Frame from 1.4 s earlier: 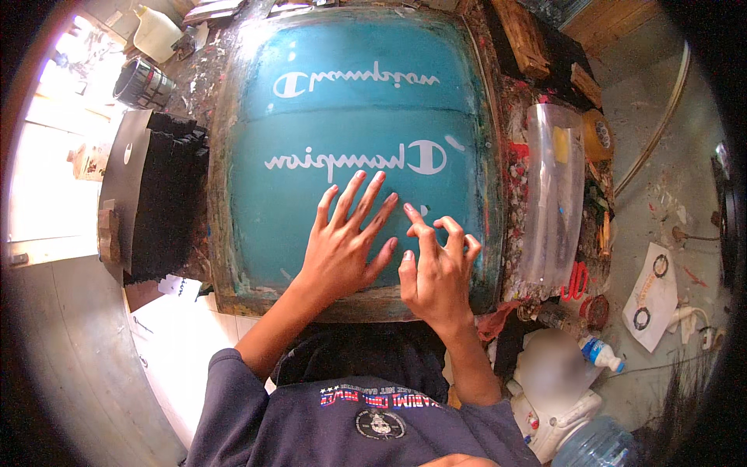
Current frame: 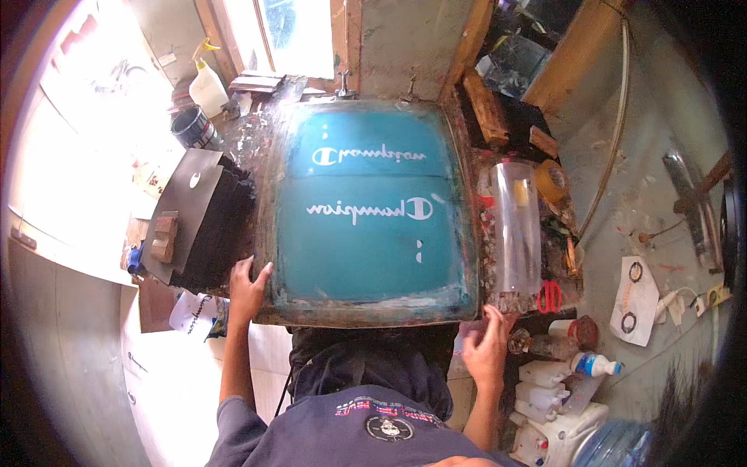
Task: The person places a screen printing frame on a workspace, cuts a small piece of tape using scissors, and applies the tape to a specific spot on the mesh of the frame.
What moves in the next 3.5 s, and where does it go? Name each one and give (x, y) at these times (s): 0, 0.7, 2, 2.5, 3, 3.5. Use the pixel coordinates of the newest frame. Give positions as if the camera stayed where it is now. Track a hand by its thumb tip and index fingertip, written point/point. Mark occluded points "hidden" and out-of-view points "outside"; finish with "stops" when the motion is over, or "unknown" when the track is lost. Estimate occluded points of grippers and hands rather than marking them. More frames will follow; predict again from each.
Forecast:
wooden screen printing frame with teal mesh: (368, 204) (381, 181) (436, 47) (416, 135) (406, 217) (402, 229)
left hand: (268, 266)/(252, 257) (233, 261)/(236, 225) (284, 191)/(312, 173) (208, 200)/(217, 211) (223, 217)/(224, 230) (229, 223)/(228, 237)
right hand: (473, 332)/(489, 306) (492, 298)/(541, 263) unknown

